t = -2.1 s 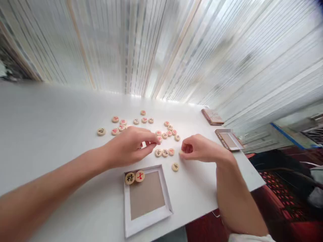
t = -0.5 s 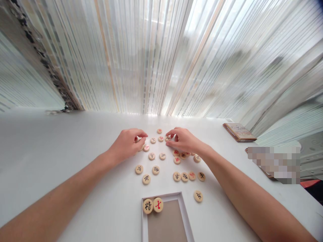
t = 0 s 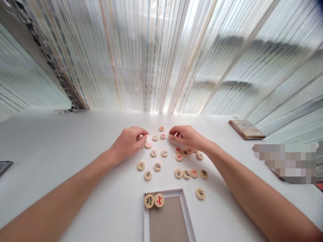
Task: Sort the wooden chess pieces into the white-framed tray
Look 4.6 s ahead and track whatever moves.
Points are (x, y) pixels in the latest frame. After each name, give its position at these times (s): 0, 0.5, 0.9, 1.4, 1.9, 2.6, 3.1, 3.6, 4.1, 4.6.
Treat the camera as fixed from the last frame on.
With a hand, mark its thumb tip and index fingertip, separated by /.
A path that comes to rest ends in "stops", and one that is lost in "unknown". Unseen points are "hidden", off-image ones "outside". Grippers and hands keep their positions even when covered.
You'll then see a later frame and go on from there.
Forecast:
round wooden chess piece with black 士: (171, 137) (161, 142) (167, 172) (168, 182) (170, 180) (172, 179) (173, 183) (173, 182) (174, 184) (171, 181)
left hand: (146, 137)/(148, 138) (164, 142)/(164, 140) (171, 171)/(169, 172) (168, 181)/(170, 183) (174, 180)/(179, 177) (173, 181)/(175, 170) (172, 192)/(184, 180) (173, 186)/(176, 178) (173, 191)/(181, 181) (173, 185)/(175, 177)
right hand: (170, 137)/(170, 137) (159, 147)/(157, 141) (169, 168)/(167, 165) (168, 189)/(172, 182) (170, 183)/(173, 178) (168, 195)/(170, 174) (169, 191)/(175, 183) (170, 202)/(172, 178) (170, 197)/(175, 184) (174, 182)/(170, 176)

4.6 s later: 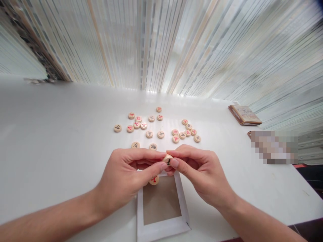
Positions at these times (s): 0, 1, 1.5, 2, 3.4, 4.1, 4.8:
left hand: (169, 165)/(172, 157) (167, 167)/(171, 156) (168, 159)/(170, 156) (168, 162)/(173, 159) (166, 171)/(179, 161) (167, 164)/(172, 157) (165, 162)/(169, 154)
right hand: (170, 162)/(166, 156) (168, 168)/(166, 150) (171, 169)/(169, 153) (172, 160)/(165, 161) (163, 178)/(171, 164) (164, 173)/(170, 159) (170, 163)/(167, 160)

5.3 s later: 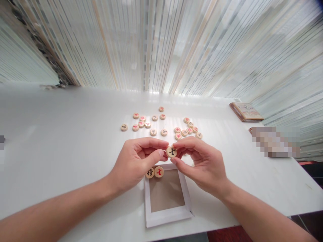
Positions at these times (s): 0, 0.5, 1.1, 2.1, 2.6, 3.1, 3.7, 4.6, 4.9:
round wooden chess piece with black 士: (172, 151) (172, 156) (173, 171) (168, 172) stops
round wooden chess piece with black 士: (155, 118) (155, 118) (155, 118) (155, 118) (155, 118) (155, 118) (155, 118) (164, 121) (162, 128)
left hand: (169, 153)/(171, 148) (173, 158)/(172, 150) (155, 141)/(159, 146) (156, 146)/(160, 150) (156, 145)/(160, 150) (155, 143)/(159, 148) (149, 114)/(153, 113) (167, 124)/(164, 125) (163, 127)/(162, 133)
right hand: (172, 159)/(172, 148) (172, 160)/(169, 155) (175, 174)/(172, 172) (168, 176)/(166, 173) (164, 178)/(165, 176) (164, 176)/(167, 175) (172, 155)/(173, 162) (174, 143)/(177, 152) (162, 131)/(159, 134)

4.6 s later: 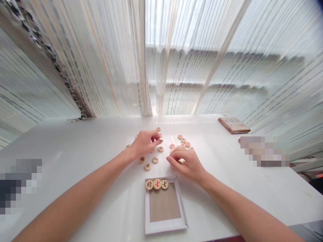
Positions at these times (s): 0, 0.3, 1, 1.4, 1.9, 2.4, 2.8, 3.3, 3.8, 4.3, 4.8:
round wooden chess piece with black 士: (160, 140) (157, 146) (152, 150) (152, 150) (152, 150) (152, 149) (152, 148) (154, 150) stops
left hand: (162, 142)/(161, 143) (157, 145)/(158, 150) (153, 150)/(154, 151) (154, 151)/(154, 149) (154, 152)/(154, 151) (152, 150)/(152, 145) (153, 151)/(152, 145) (156, 154)/(157, 149) (153, 149)/(154, 146) (154, 153)/(156, 149) (156, 154)/(158, 150)
right hand: (168, 157)/(172, 165) (157, 148)/(156, 150) (149, 154)/(152, 155) (150, 153)/(152, 153) (151, 152)/(150, 149) (152, 149)/(151, 146) (152, 151)/(150, 145) (151, 154)/(155, 152) (152, 150)/(151, 145) (150, 159)/(151, 148) (151, 155)/(150, 149)

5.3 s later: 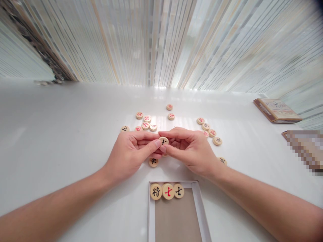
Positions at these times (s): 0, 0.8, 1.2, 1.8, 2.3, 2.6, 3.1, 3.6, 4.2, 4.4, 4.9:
round wooden chess piece with black 士: (164, 142) (163, 137) (163, 137) (160, 136) (161, 134) (162, 137) (162, 136) (166, 139) (164, 139) (164, 138) (166, 141)
left hand: (167, 145)/(165, 138) (164, 140)/(163, 134) (166, 140)/(162, 134) (166, 142)/(164, 131) (166, 142)/(167, 131) (165, 140)/(166, 137) (165, 138)/(164, 133) (166, 143)/(170, 134) (166, 143)/(169, 131) (166, 142)/(169, 131) (167, 144)/(171, 134)
right hand: (158, 152)/(157, 136) (163, 142)/(161, 132) (163, 142)/(161, 132) (163, 146)/(162, 132) (163, 140)/(158, 132) (164, 137)/(157, 139) (164, 138)/(161, 132) (159, 147)/(164, 141) (165, 137)/(157, 135) (159, 147)/(156, 132) (159, 148)/(162, 141)

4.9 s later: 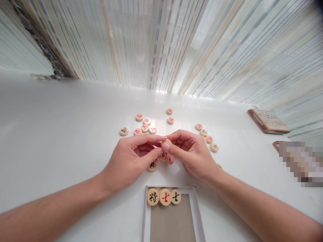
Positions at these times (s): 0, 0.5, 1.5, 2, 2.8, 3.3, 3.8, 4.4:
round wooden chess piece with black 士: (167, 145) (165, 145) (165, 152) (192, 188) (176, 198) stops
left hand: (167, 148)/(172, 138) (167, 150)/(168, 143) (159, 152)/(164, 157) (158, 155)/(169, 157) (159, 156)/(170, 156) (158, 158)/(169, 160) (147, 118)/(153, 115) (138, 135)/(147, 130)
right hand: (160, 151)/(162, 145) (163, 145)/(160, 145) (162, 162)/(159, 150) (188, 197)/(188, 185) (178, 211)/(176, 195) (190, 201)/(182, 183) (204, 101)/(196, 104) (177, 121)/(186, 131)

